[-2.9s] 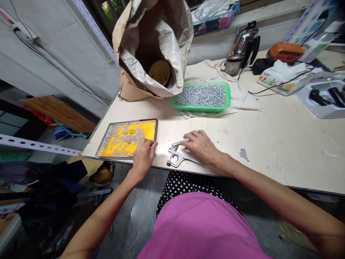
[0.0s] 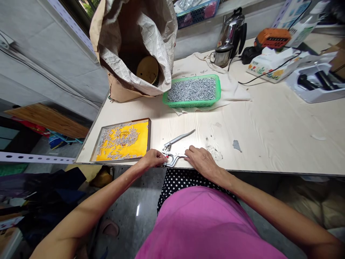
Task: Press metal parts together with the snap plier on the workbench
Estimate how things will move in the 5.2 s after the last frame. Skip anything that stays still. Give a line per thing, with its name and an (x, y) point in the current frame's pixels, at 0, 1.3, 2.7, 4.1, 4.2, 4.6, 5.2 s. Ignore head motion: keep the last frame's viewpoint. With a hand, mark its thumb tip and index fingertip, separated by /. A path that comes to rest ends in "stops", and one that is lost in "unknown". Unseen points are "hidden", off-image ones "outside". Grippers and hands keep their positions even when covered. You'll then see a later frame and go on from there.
silver snap plier: (176, 151) (177, 152) (188, 149) (171, 151) stops
small metal pin: (167, 158) hidden hidden (157, 145) (160, 125) hidden hidden
left hand: (171, 160)/(163, 165) (173, 156)/(173, 152) (192, 153)/(190, 145) (136, 138)/(138, 138) (140, 134)/(141, 135) (146, 129)/(148, 130) (142, 138)/(144, 134)
right hand: (186, 158)/(187, 158) (184, 158)/(181, 147) (192, 153)/(192, 144) (159, 144)/(159, 146) (162, 127)/(161, 129) (179, 101)/(176, 92) (181, 155)/(179, 151)

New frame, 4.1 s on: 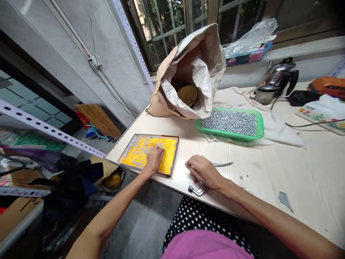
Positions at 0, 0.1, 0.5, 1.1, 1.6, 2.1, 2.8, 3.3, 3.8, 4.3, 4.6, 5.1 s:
silver snap plier: (204, 183) (204, 183) (204, 183) (204, 183) (207, 178) (209, 177) (212, 179) (211, 182) (212, 182) (226, 187) (233, 190) (232, 189)
small metal pin: (186, 165) (195, 147) hidden hidden hidden hidden hidden hidden hidden hidden hidden hidden
small metal pin: hidden hidden hidden hidden (172, 152) (194, 181) (195, 183) (195, 185) (195, 186) hidden hidden hidden
left hand: (164, 151)/(165, 152) (168, 149)/(168, 149) (174, 145)/(176, 146) (169, 153)/(171, 149) (173, 153)/(175, 152) (197, 181)/(192, 183) (198, 186)/(192, 187) (198, 188)/(191, 189) (197, 187)/(190, 190) (214, 189)/(223, 176) (224, 194)/(229, 182) (227, 191)/(220, 188)
right hand: (189, 166)/(188, 168) (197, 149)/(195, 151) (218, 128)/(216, 120) (210, 185)/(207, 180) (211, 185)/(208, 182) (211, 185)/(208, 181) (211, 191)/(210, 178) (214, 192)/(214, 165) (217, 191)/(221, 177) (222, 196)/(224, 178) (230, 198)/(231, 186) (227, 190)/(229, 191)

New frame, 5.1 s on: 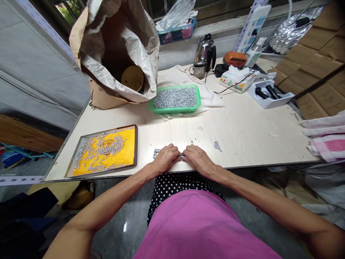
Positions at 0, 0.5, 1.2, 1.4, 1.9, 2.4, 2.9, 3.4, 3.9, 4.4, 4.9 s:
silver snap plier: (180, 155) (164, 153) (167, 153) (165, 154) (163, 155) (163, 158) (163, 157) (164, 155) (163, 151) (167, 148) (167, 149)
small metal pin: hidden hidden hidden (146, 154) (165, 102) hidden hidden hidden hidden hidden hidden
small metal pin: hidden hidden hidden hidden hidden hidden hidden hidden (148, 155) (160, 155) (161, 158)
left hand: (182, 158)/(178, 158) (181, 167)/(181, 161) (179, 166)/(180, 161) (178, 165)/(180, 160) (178, 165)/(181, 159) (118, 168)/(121, 166) (114, 157)/(117, 157) (120, 155)/(122, 156) (149, 156)/(150, 156) (161, 154)/(160, 157) (161, 158)/(160, 161)
right hand: (183, 157)/(185, 158) (185, 147)/(184, 145) (153, 158)/(155, 160) (147, 153)/(147, 153) (168, 106)/(162, 103) (183, 172)/(178, 167) (183, 168)/(178, 165) (180, 167)/(177, 163) (178, 160)/(176, 156) (179, 155)/(177, 149) (179, 152)/(177, 153)

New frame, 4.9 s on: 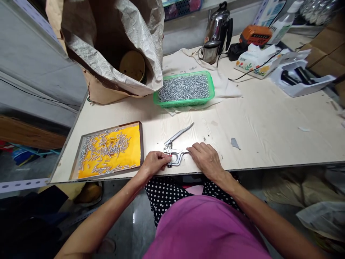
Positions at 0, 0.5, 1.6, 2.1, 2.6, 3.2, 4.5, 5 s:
silver snap plier: (177, 148) (182, 150) (184, 155) (185, 158) (189, 158) (197, 158) (172, 170) (172, 170)
small metal pin: (170, 158) (170, 161) (173, 166) (173, 166) hidden hidden hidden (157, 165)
left hand: (171, 158)/(170, 161) (173, 162)/(169, 166) (181, 166)/(170, 171) (181, 167)/(170, 172) (181, 162)/(178, 158) (197, 159)/(192, 153) (212, 198)/(208, 180) (122, 152)/(125, 151)
right hand: (191, 151)/(189, 152) (192, 152)/(191, 155) (190, 163)/(181, 137) (190, 159)/(189, 143) (193, 158)/(192, 148) (196, 157)/(198, 153) (167, 168)/(169, 168) (161, 165)/(160, 166)

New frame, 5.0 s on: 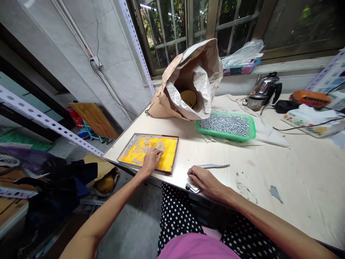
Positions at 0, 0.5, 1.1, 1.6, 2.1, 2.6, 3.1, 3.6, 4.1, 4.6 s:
silver snap plier: (202, 179) (202, 179) (208, 175) (209, 174) (209, 175) (209, 176) (210, 176) (221, 179) (219, 181) (208, 171)
small metal pin: hidden hidden (190, 169) (195, 179) (194, 180) (193, 180) (194, 180) hidden hidden hidden
left hand: (162, 152)/(163, 153) (164, 149)/(162, 151) (189, 169)/(189, 169) (198, 179)/(193, 182) (198, 182)/(191, 184) (197, 183)/(190, 183) (196, 179)/(190, 182) (214, 186)/(220, 172) (215, 185)/(214, 181) (225, 197)/(228, 183)
right hand: (192, 175)/(190, 177) (220, 120)/(220, 110) (213, 186)/(213, 187) (216, 185)/(214, 190) (214, 185)/(214, 188) (214, 189)/(214, 163) (214, 185)/(212, 165) (221, 191)/(220, 170) (220, 185)/(218, 186) (226, 169)/(223, 164)

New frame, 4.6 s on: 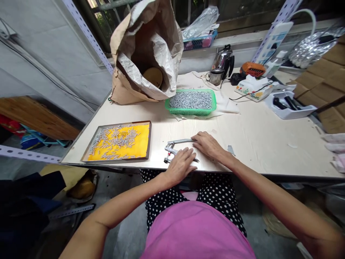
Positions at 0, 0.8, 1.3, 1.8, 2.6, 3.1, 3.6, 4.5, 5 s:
silver snap plier: (178, 149) (174, 151) (174, 151) (178, 146) (180, 149) (180, 151) (180, 152) (191, 152) (191, 155)
small metal pin: hidden hidden hidden (151, 144) (169, 158) (170, 159) (170, 160) hidden hidden
left hand: (195, 166)/(196, 154) (169, 175)/(172, 171) (131, 146)/(133, 149) (150, 145)/(150, 148) (171, 157)/(165, 161) (176, 160)/(165, 165) (177, 161)/(166, 165) (189, 160)/(191, 146) (190, 157)/(188, 155)
right hand: (194, 143)/(192, 140) (164, 155)/(165, 157) (184, 95)/(183, 93) (184, 158)/(184, 154) (186, 156)/(187, 157) (185, 163)/(185, 145) (187, 160)/(187, 142) (192, 161)/(192, 148) (192, 156)/(193, 156)

